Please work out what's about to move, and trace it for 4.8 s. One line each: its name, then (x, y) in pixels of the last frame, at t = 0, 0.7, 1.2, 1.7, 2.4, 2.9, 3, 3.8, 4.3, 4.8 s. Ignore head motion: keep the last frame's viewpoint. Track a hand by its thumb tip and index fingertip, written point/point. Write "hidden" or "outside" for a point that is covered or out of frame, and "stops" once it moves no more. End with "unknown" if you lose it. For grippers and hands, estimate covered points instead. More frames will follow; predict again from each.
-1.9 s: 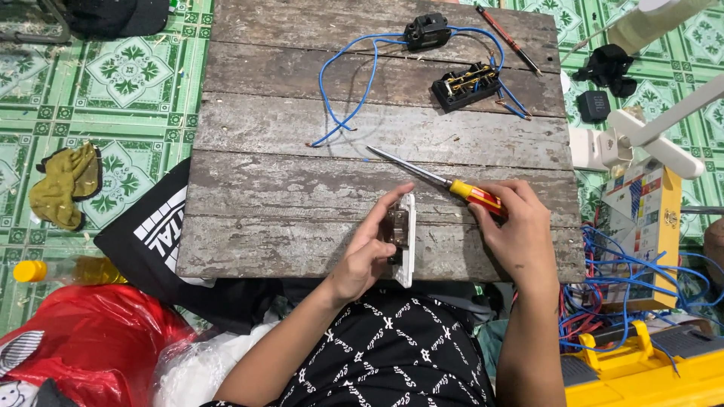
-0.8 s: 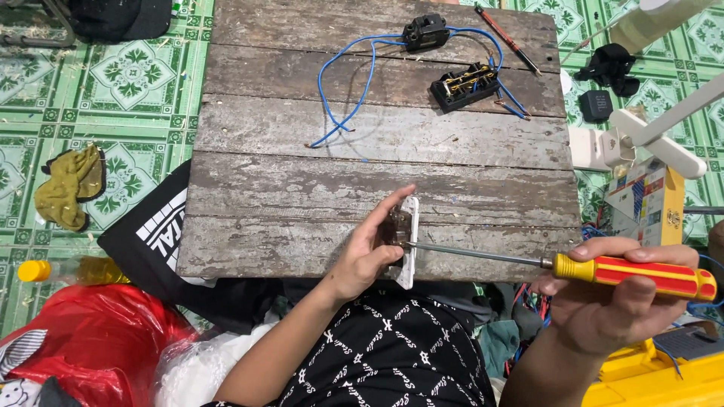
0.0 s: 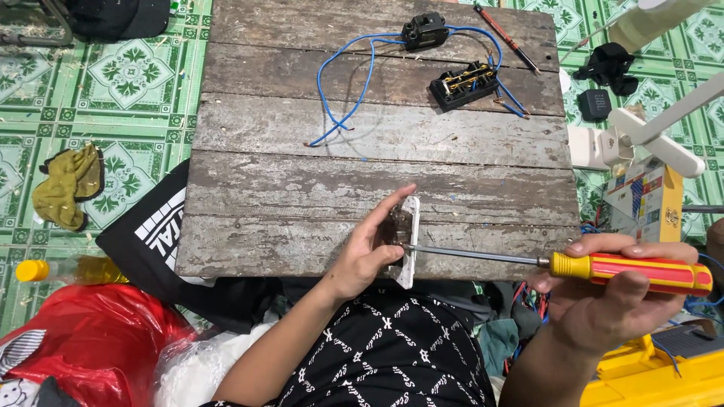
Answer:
red and yellow screwdriver: (545, 262) (547, 260) (551, 256) (553, 258) (553, 258) (545, 268) (546, 270) (550, 273) (537, 270) (635, 301)
right hand: (636, 282)/(644, 258) (645, 283)/(644, 254) (648, 275)/(647, 254) (654, 276)/(652, 250) (651, 276)/(652, 253) (659, 315)/outside (667, 313)/outside (682, 313)/(714, 275) (678, 308)/(699, 273) outside/(722, 300)

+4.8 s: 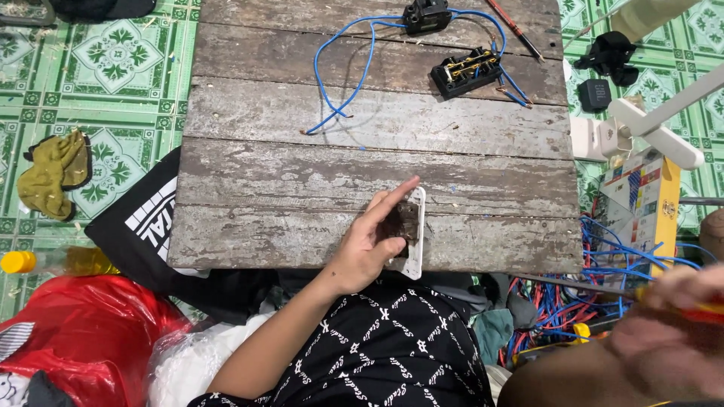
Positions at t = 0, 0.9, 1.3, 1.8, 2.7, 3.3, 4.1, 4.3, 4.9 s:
red and yellow screwdriver: (633, 295) (448, 259) (446, 261) (443, 263) (461, 265) (591, 308) (579, 306) (569, 314) (561, 315)
white electrical socket plate with dark back: (411, 232) (409, 230) (411, 230) (411, 230) (402, 236) (406, 245) stops
left hand: (407, 244)/(417, 180) (420, 247)/(423, 192) (419, 246)/(423, 193) (415, 250)/(424, 205) (394, 246)/(409, 204) (407, 268)/(416, 219) (411, 272)/(423, 223) stops
right hand: outside/(721, 294) (430, 246)/(427, 239) (433, 249)/(428, 237) (436, 258)/(427, 237) (441, 270)/(432, 234) (703, 378)/(708, 364) (702, 376)/(679, 374) (696, 381)/(670, 382) (645, 367)/(656, 372)

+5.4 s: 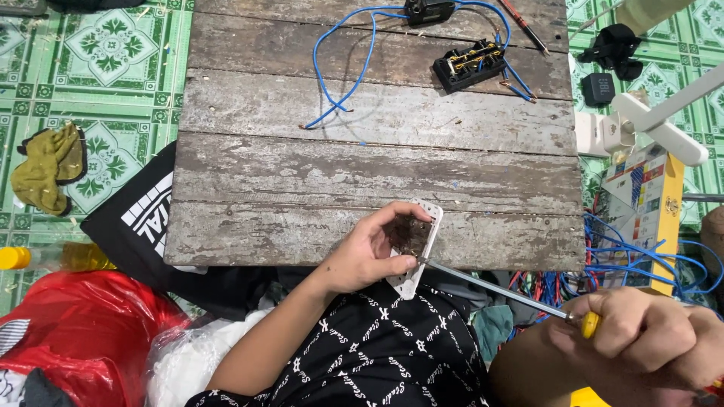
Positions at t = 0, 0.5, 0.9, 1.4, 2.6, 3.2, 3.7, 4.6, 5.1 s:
red and yellow screwdriver: (576, 320) (570, 311) (569, 314) (570, 313) (564, 302) (551, 289) (550, 281) (578, 282) (596, 233)
white electrical socket plate with dark back: (413, 245) (413, 246) (414, 246) (414, 245) (414, 243) (413, 243) (413, 242) (410, 241) (401, 173)
left hand: (416, 268)/(427, 222) (416, 269)/(427, 222) (416, 267)/(428, 221) (417, 266)/(429, 220) (413, 264)/(430, 222) (413, 265)/(429, 220) (413, 263)/(428, 219) (412, 262)/(426, 219) (411, 190)/(424, 148)
right hand: (672, 384)/(675, 385) (710, 397)/(687, 388) (695, 388)/(669, 381) (707, 382)/(671, 379) outside/(693, 354) (718, 380)/(697, 316) (705, 368)/(692, 249) outside/(723, 287) (687, 266)/outside

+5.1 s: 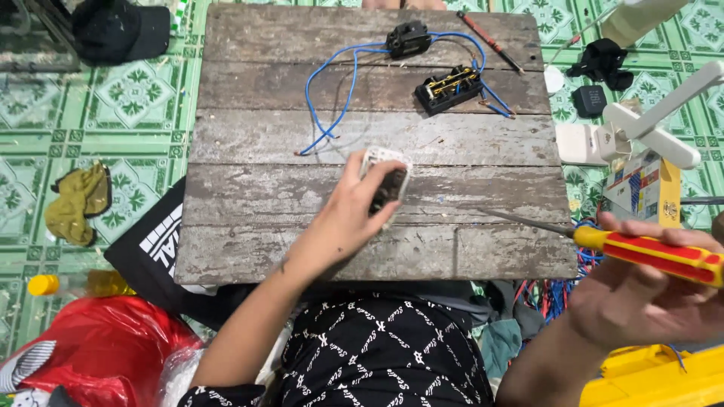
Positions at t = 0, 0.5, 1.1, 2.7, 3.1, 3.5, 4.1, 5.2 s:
red and yellow screwdriver: (571, 233) (553, 200) (511, 185) stops
white electrical socket plate with dark back: (384, 185) (369, 160) (360, 203) (351, 206) (356, 207) stops
left hand: (395, 201)/(403, 162) (383, 181)/(389, 136) (377, 212)/(369, 178) (393, 397)/(406, 396) (356, 234)/(351, 221) (358, 231)/(356, 218) stops
right hand: (656, 259)/(715, 260) (599, 227)/(661, 236) (506, 212)/(522, 200) (371, 224)/(368, 217) stops

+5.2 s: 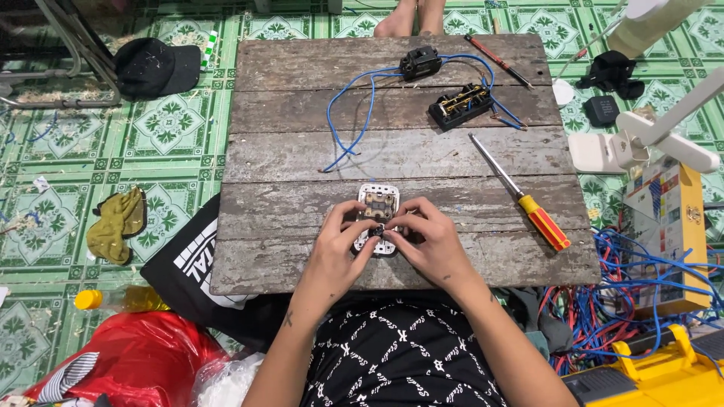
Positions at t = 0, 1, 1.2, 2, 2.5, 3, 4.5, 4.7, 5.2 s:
red and yellow screwdriver: (519, 194) (519, 194) (519, 194) (519, 194) (519, 194) (519, 194) (519, 194) (519, 194) (524, 214)
left hand: (378, 240)/(377, 228) (377, 240)/(378, 228) (377, 240)/(378, 228) (377, 240)/(377, 228) (378, 239)/(377, 227) (378, 239)/(377, 228) (376, 241)/(377, 229) (386, 242)/(373, 207) (390, 240)/(397, 201)
right hand: (389, 232)/(389, 229) (390, 234)/(389, 231) (390, 233)/(388, 228) (389, 235)/(388, 231) (389, 234)/(389, 230) (388, 231)/(389, 231) (421, 214)/(422, 212) (450, 203)/(455, 198) (524, 232)/(530, 216)

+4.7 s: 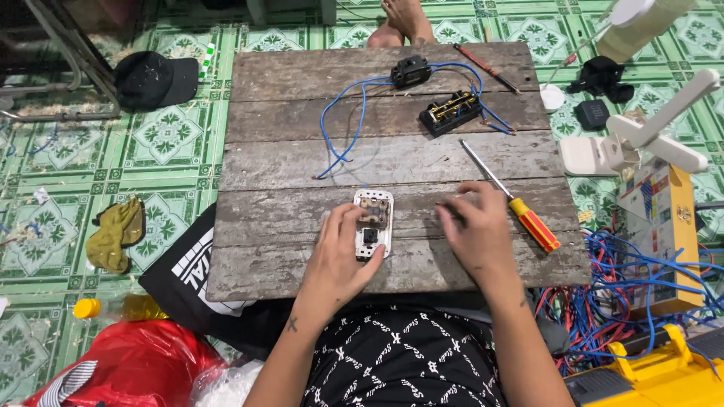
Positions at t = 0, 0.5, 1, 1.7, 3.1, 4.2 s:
red and yellow screwdriver: (509, 198) (517, 215) (479, 277) (466, 287) (472, 286) (501, 311)
white electrical socket plate with dark back: (372, 224) (380, 223) (381, 226) (380, 227) (377, 224) (366, 243)
left hand: (381, 244)/(368, 210) (385, 242)/(391, 203) (381, 248)/(388, 208) (382, 247)/(388, 210) (383, 248)/(384, 210) (391, 266)/(365, 216)
right hand: (443, 206)/(448, 201) (516, 233)/(522, 218) (489, 301)/(486, 274) (478, 311)/(468, 287) (488, 323)/(493, 296) (584, 352)/(571, 324)

